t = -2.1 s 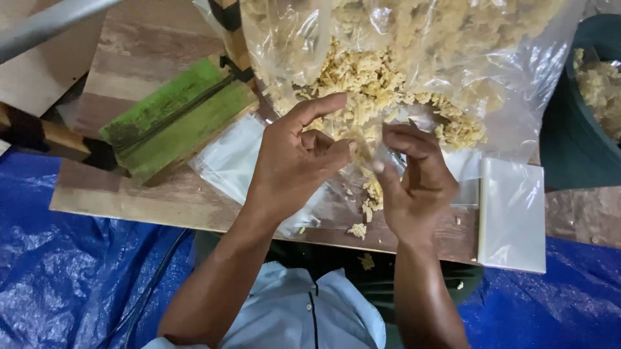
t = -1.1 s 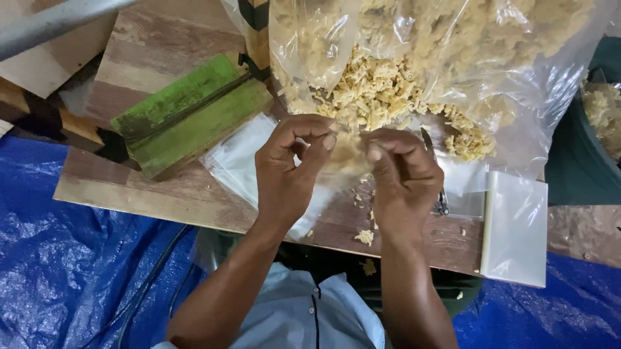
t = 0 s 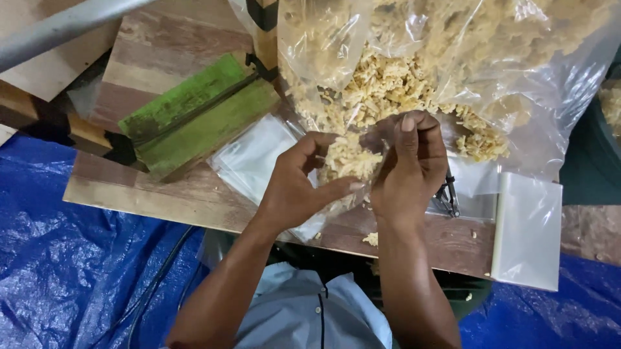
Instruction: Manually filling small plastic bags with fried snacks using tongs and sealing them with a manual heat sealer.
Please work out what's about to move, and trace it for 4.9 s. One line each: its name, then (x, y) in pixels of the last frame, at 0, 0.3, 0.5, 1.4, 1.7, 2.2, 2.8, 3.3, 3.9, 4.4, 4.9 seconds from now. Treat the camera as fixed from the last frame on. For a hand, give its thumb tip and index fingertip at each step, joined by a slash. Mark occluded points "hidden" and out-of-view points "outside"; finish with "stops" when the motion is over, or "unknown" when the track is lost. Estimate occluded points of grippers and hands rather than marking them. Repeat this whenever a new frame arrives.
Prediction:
small clear bag of fried snacks: (349, 163) (364, 163) (340, 152) (302, 198) (311, 204) (321, 205) (350, 183) (367, 185) (332, 163) (319, 163) (324, 172)
metal tongs with black grips: (446, 187) (446, 187) (446, 187) (392, 181) (373, 170) (378, 168) (470, 176) (446, 191) (465, 211) (406, 174) (382, 166)
left hand: (355, 187)/(336, 141) (365, 182)/(363, 128) (355, 188)/(337, 133) (301, 226)/(282, 175) (306, 233)/(304, 181) (321, 233)/(322, 181) (341, 217)/(336, 154) (347, 219)/(348, 157) (335, 193)/(324, 138) (320, 190)/(306, 139) (323, 198)/(312, 150)
right hand: (415, 119)/(404, 125) (427, 116)/(414, 124) (439, 118)/(434, 108) (387, 199)/(411, 172) (369, 189)/(387, 164) (382, 179)/(389, 163) (470, 210)/(474, 157) (462, 221)/(446, 159) (473, 251)/(473, 181) (400, 189)/(420, 169) (377, 184)/(392, 167)

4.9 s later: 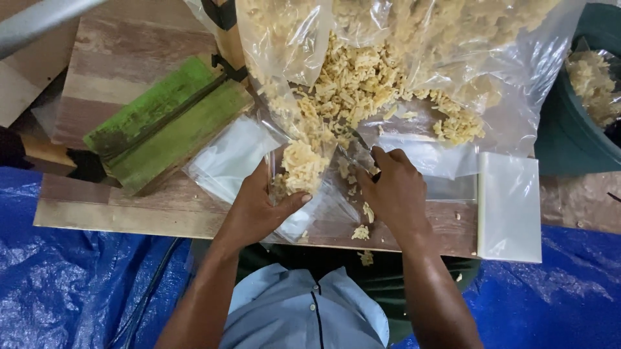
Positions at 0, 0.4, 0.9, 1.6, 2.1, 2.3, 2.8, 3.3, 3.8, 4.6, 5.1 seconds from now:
small clear bag of fried snacks: (302, 167) (302, 167) (324, 175) (314, 176) (313, 175) (315, 179) (337, 177) (326, 175) (330, 184) (318, 172) (295, 152)
metal tongs with black grips: (361, 155) (362, 152) (421, 147) (402, 133) (380, 146) (381, 146) (426, 142) (414, 128) (403, 142) (380, 167) (380, 167)
left hand: (302, 193)/(288, 145) (296, 192)/(286, 145) (320, 207)/(311, 151) (317, 203)/(313, 147) (309, 204)/(310, 156) (310, 205)/(311, 158) (332, 207)/(332, 160) (325, 203)/(321, 152) (328, 214)/(337, 166) (291, 151)/(293, 148) (247, 141)/(252, 140)
right hand: (358, 173)/(372, 155) (367, 164)/(371, 152) (421, 176)/(419, 135) (393, 158)/(403, 125) (376, 160)/(385, 141) (380, 159)/(386, 142) (423, 173)/(430, 116) (403, 151)/(422, 109) (360, 165)/(354, 157) (360, 145)/(357, 151) (350, 127)/(347, 134)

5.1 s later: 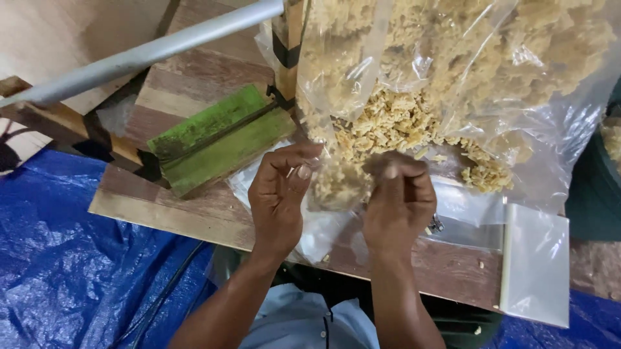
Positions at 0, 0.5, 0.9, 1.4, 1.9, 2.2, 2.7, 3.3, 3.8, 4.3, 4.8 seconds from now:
small clear bag of fried snacks: (340, 180) (323, 172) (312, 169) (304, 171) (286, 160) (264, 157) (244, 148) (230, 134) (225, 124) (221, 116) (217, 110)
left hand: (301, 166)/(306, 165) (293, 158)/(292, 144) (286, 151)/(286, 148) (257, 139)/(263, 142) (253, 149)/(255, 128) (225, 148)/(227, 124) (199, 133)/(202, 132) (161, 122)/(180, 123) (155, 112)/(173, 115) (141, 107)/(161, 106) (134, 101)/(155, 97)
right hand: (391, 164)/(388, 171) (369, 159)/(367, 146) (350, 154)/(346, 155) (354, 141)/(361, 143) (319, 150)/(320, 125) (301, 142)/(299, 113) (274, 119)/(268, 110) (262, 84)/(258, 89) (259, 71)/(256, 83) (262, 63)/(257, 71) (259, 54)/(256, 65)

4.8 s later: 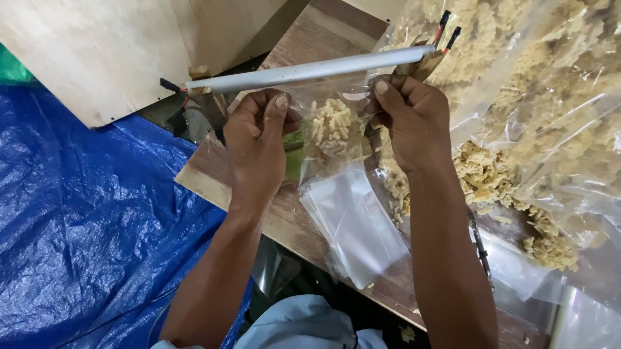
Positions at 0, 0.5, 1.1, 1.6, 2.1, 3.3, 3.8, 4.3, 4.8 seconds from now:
small clear bag of fried snacks: (332, 124) (333, 120) (337, 138) (369, 192) (376, 229) hidden hidden hidden hidden
metal tongs with black grips: (477, 242) (477, 242) (477, 242) (477, 242) (477, 242) (477, 242) (477, 242) (500, 254) (533, 322)
left hand: (275, 102)/(288, 102) (275, 97)/(287, 93) (290, 117)/(292, 116) (356, 181)/(355, 179) (366, 203)/(365, 210) (380, 276)/(385, 260) (373, 263)/(382, 260) (378, 258)/(387, 240) (388, 266)/(387, 264)
right hand: (382, 86)/(373, 93) (380, 81)/(373, 87) (388, 104)/(379, 110) (423, 186)/(428, 167) (434, 218)/(436, 213) (503, 322)/(499, 323) (453, 346)/(453, 336) (481, 271)/(500, 251) outside/(513, 323)

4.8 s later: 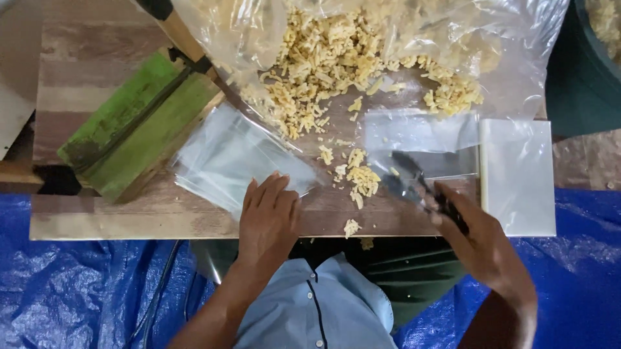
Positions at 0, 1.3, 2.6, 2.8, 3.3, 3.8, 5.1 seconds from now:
metal tongs with black grips: (424, 191) (400, 232) (412, 261) (387, 271) (378, 249) (369, 253) (387, 265)
left hand: (296, 201)/(294, 200) (269, 206)/(269, 197) (275, 202)/(274, 191) (277, 198)/(277, 190) (279, 191)/(280, 187) (279, 193)/(281, 186) (287, 193)/(286, 185)
right hand: (436, 221)/(431, 189) (401, 249)/(392, 228) (416, 277)/(400, 248) (393, 282)/(392, 262) (367, 246)/(382, 232) (364, 249)/(370, 232) (383, 274)/(392, 256)

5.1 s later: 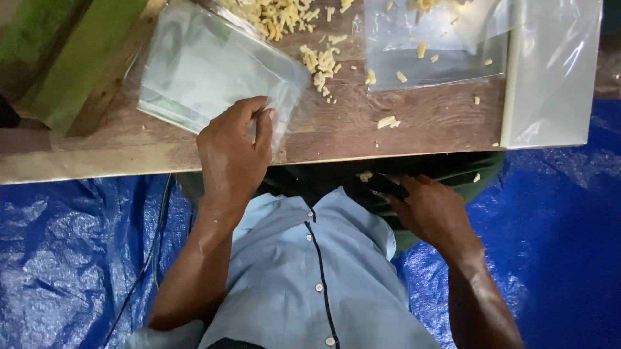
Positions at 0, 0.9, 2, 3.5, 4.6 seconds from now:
metal tongs with black grips: (391, 188) (375, 176) (362, 169) (296, 79) outside
left hand: (269, 111)/(267, 101) (274, 122)/(272, 106) (272, 118)/(272, 104) (262, 98)/(256, 102) (265, 118)/(268, 94)
right hand: (386, 200)/(396, 181) (369, 179)/(377, 160) (346, 168)/(361, 160) (307, 102)/(302, 93) outside

